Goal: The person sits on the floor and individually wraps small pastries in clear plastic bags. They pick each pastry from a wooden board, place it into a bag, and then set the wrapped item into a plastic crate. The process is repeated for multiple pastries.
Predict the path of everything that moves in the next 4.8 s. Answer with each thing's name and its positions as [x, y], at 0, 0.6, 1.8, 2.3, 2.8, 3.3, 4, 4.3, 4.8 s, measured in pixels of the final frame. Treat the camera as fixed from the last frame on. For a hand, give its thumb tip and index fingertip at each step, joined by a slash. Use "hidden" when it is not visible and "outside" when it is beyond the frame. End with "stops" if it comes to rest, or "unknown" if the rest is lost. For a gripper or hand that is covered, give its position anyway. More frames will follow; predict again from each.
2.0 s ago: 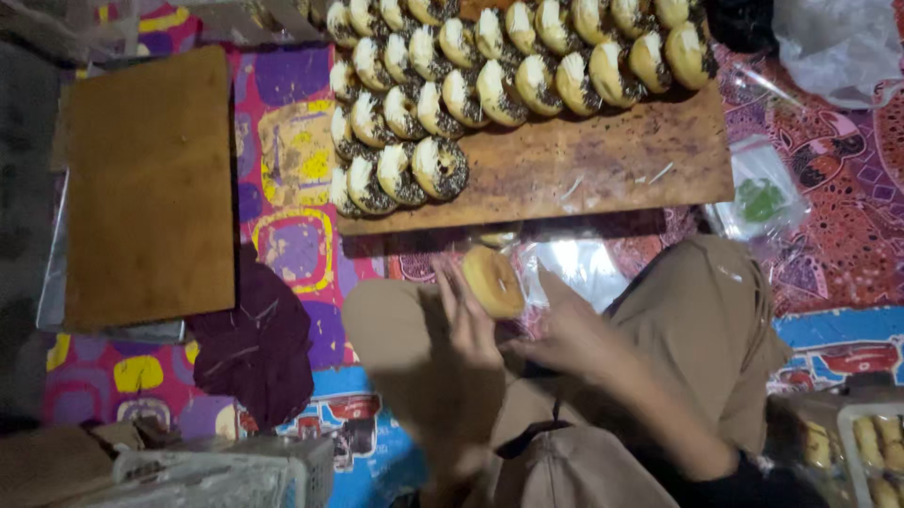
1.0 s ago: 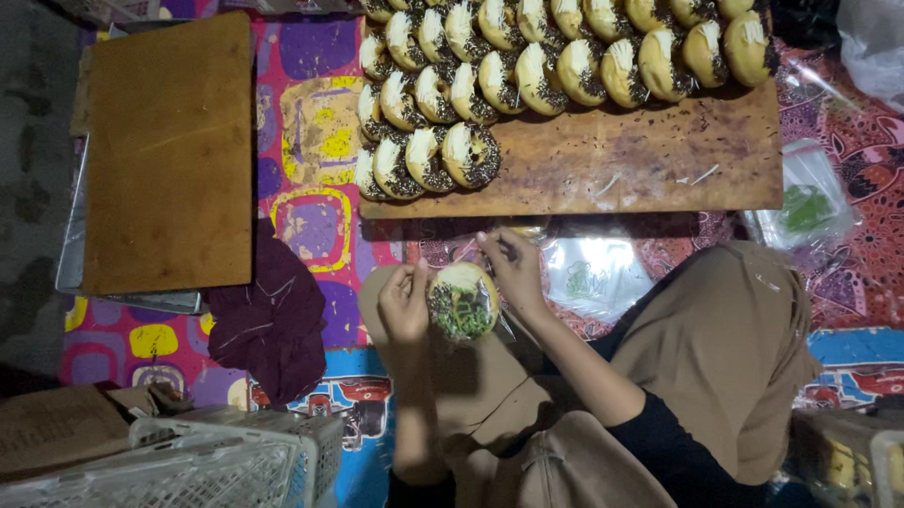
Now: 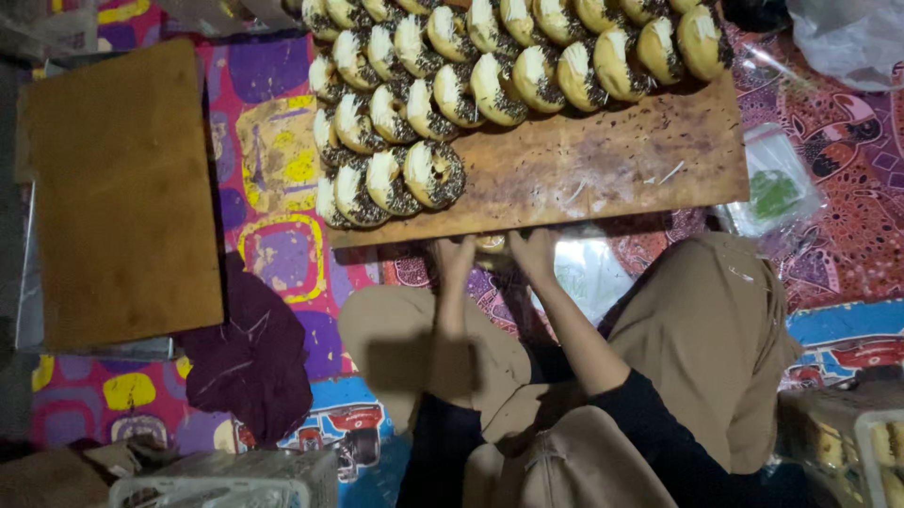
sprinkled donut: [490, 243] [449, 336] outside outside hidden hidden hidden hidden hidden
stack of wrapped donuts: [492, 258] [431, 315] outside outside hidden hidden hidden hidden hidden
sprinkled donut: [434, 174] [434, 174] [434, 174] [434, 174] [434, 174] [434, 174] [434, 174] [434, 174] [518, 168]
clear plastic bag with green logo: [490, 244] [450, 339] outside outside hidden hidden hidden hidden hidden
clear plastic bag with green logo: hidden hidden hidden hidden hidden [567, 293] [602, 281] [397, 317] [404, 317]
left hand: [475, 232]/[458, 220] [438, 343]/[436, 316] [677, 495]/[678, 363] [663, 448]/[686, 371] [553, 381]/[549, 350] [463, 408]/[459, 388] [647, 338]/[650, 312] [478, 329]/[445, 296] [438, 347]/[386, 309]
right hand: [507, 226]/[522, 212] [458, 357]/[458, 291] outside outside [782, 392]/[780, 381] [555, 278]/[548, 265] [605, 320]/[603, 261] [470, 252]/[479, 229] [554, 203]/[619, 140]

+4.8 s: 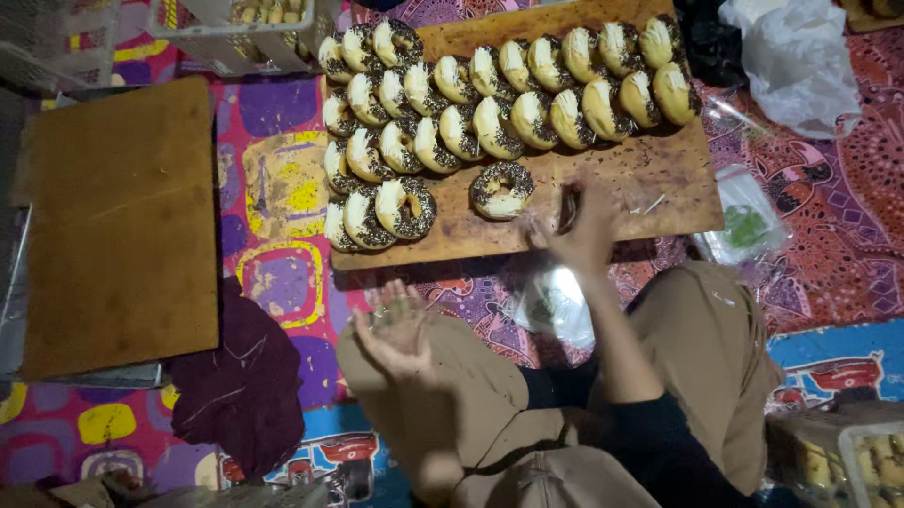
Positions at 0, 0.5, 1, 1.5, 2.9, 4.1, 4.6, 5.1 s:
sprinkled donut: [501, 190] [496, 310] [450, 291] [532, 380] [494, 405] [478, 277] stops
clear plastic bag with green logo: [394, 310] [436, 306] [436, 288] [536, 384] [495, 403] [479, 278] stops
clear plastic bag with green logo: hidden hidden hidden hidden hidden [555, 306] [558, 304] [571, 276]
left hand: [425, 339]/[376, 303] [384, 302]/[419, 286] [418, 288]/[437, 263] [516, 352]/[512, 363] [433, 360]/[457, 362] [469, 280]/[458, 277] [548, 291]/[527, 278] [544, 320]/[541, 319]
right hand: [533, 217]/[588, 160] [501, 341]/[556, 260] [470, 336]/[461, 319] [521, 358]/[529, 340] [510, 374]/[497, 366] [568, 294]/[569, 287] [568, 309]/[567, 304] [583, 321]/[570, 301]

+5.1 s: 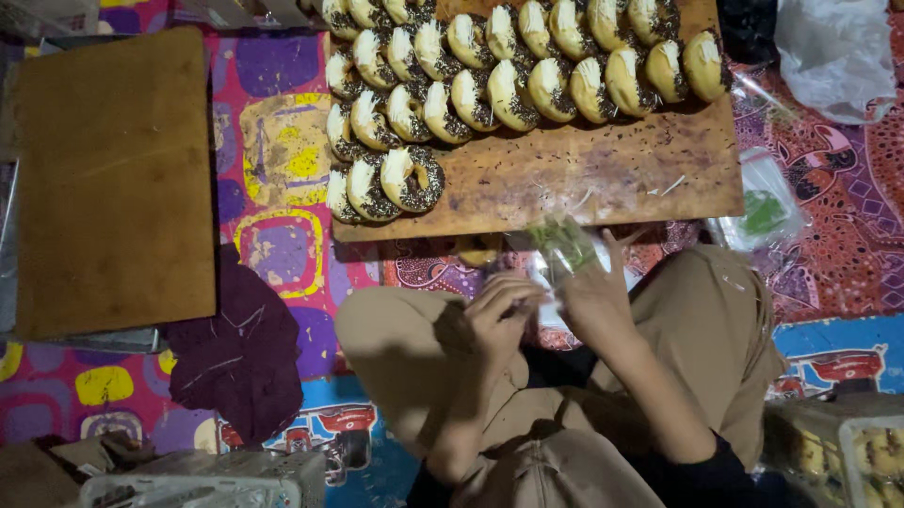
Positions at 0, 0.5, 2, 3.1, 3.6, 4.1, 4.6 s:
sprinkled donut: [411, 179] [411, 179] [488, 162] [495, 160] [493, 159] [511, 331] [468, 319]
clear plastic bag with green logo: [562, 248] [749, 257] hidden hidden hidden hidden hidden
clear plastic bag with green logo: hidden hidden [352, 312] [357, 315] [379, 308] [431, 278] [445, 280]
left hand: [533, 293]/[530, 291] [556, 270]/[552, 271] [332, 317]/[355, 293] [379, 305]/[344, 297] [347, 329]/[375, 291] [394, 281]/[428, 247] [419, 295]/[426, 245]
right hand: [572, 294]/[560, 274] [682, 273]/[703, 237] [472, 204]/[521, 163] [526, 160]/[511, 159] [478, 197]/[530, 149] [525, 361]/[549, 302] [484, 339]/[509, 274]

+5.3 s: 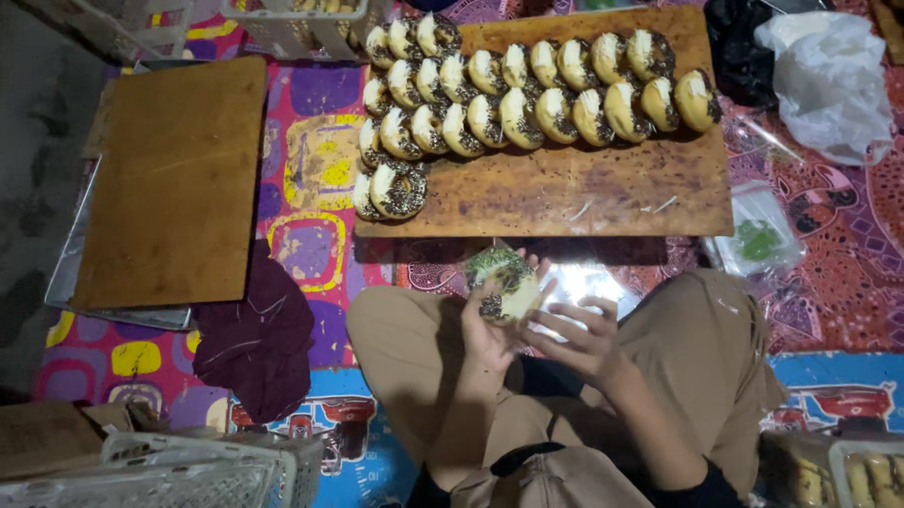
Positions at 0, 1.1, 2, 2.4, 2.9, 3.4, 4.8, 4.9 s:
sprinkled donut: [506, 289] [496, 315] [454, 287] [442, 305] [497, 254] stops
sprinkled donut: [397, 189] [397, 189] [397, 189] [397, 189] [397, 189] [397, 189] [519, 188] [518, 187]
clear plastic bag with green logo: [496, 271] [494, 314] [453, 293] [441, 309] [496, 258] stops
clear plastic bag with green logo: hidden hidden hidden hidden [572, 305] [571, 297] [410, 275] [409, 273]
left hand: [491, 284]/[515, 256] [470, 337]/[468, 302] [421, 277]/[422, 281] [417, 320]/[412, 323] [487, 265]/[478, 257] [540, 294]/[530, 285] [405, 274]/[397, 256] [422, 283]/[411, 258]
right hand: [538, 345]/[535, 339] [630, 278]/[657, 225] [484, 264]/[482, 263] [522, 305]/[524, 306] [557, 290]/[552, 283] [577, 300]/[577, 298] [497, 216]/[549, 184] [500, 209]/[544, 179]

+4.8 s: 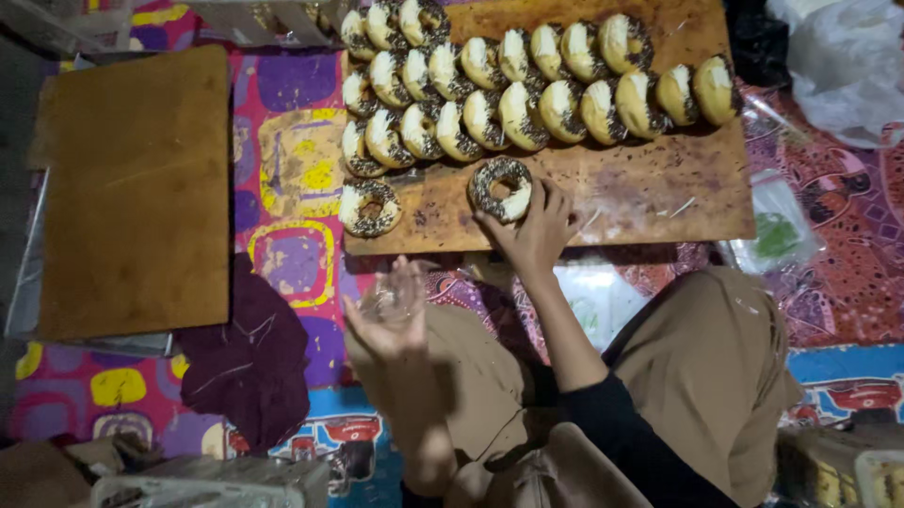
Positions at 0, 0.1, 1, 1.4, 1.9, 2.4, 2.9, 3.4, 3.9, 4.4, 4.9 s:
sprinkled donut: [501, 189] [500, 188] [441, 300] [541, 400] [580, 427] [475, 331] [475, 372] [402, 306] [466, 290] [483, 264] [483, 264]
clear plastic bag with green logo: [391, 299] [390, 296] [422, 299] [542, 397] [579, 423] [480, 338] [475, 371] [402, 309] [465, 293] [483, 267] [483, 267]
clear plastic bag with green logo: hidden hidden hidden hidden hidden hidden hidden hidden [569, 298] [567, 298] [363, 312]
left hand: [385, 300]/[375, 279] [405, 304]/[390, 278] [438, 327]/[450, 261] [497, 350]/[512, 336] [540, 405]/[535, 407] [469, 362]/[453, 325] [441, 336]/[448, 338] [367, 312]/[368, 313] [441, 297]/[437, 301] [543, 299]/[510, 270] [347, 320]/[337, 312]
right hand: [480, 222]/[534, 183] [483, 215]/[528, 179] [486, 361]/[502, 317] [521, 356]/[518, 351] [573, 420]/[549, 396] [562, 380]/[578, 297] [491, 324]/[485, 314] [448, 284]/[443, 296] [556, 303]/[554, 292] [574, 322]/[572, 320] [396, 367]/[377, 323]

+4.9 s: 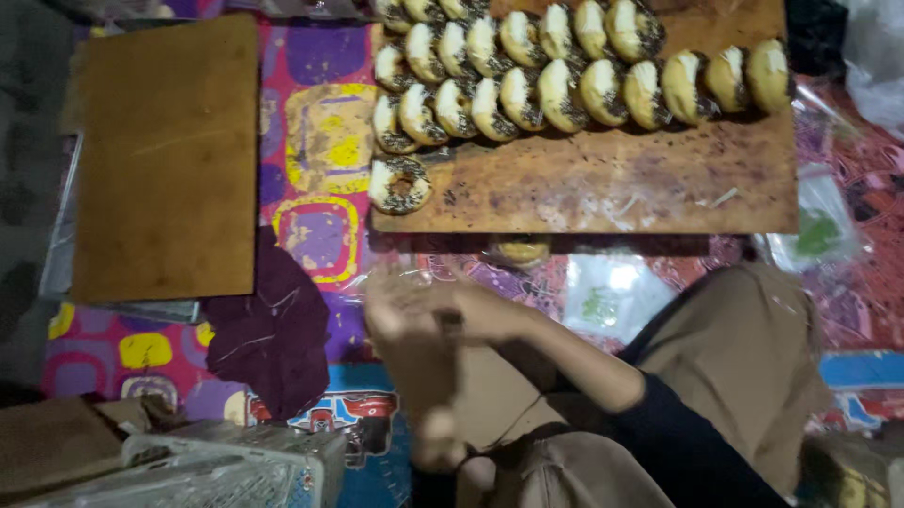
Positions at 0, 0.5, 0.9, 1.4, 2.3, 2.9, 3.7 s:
sprinkled donut: [400, 185] [515, 185] [590, 170] [520, 285] [505, 293] stops
clear plastic bag with green logo: [400, 289] [354, 320] [425, 285] [497, 267] [462, 278] [480, 275] [485, 286]
left hand: [383, 296]/[373, 289] [379, 309]/[352, 295] [407, 288]/[415, 272] [465, 272]/[492, 235] [452, 281]/[463, 223] [443, 276]/[479, 242] [477, 301]/[495, 245]
right hand: [430, 344]/[414, 300] [527, 215]/[549, 144] [563, 193]/[646, 152] [520, 330]/[583, 253] [509, 333]/[568, 239] [539, 325]/[545, 302] [534, 332]/[530, 307]

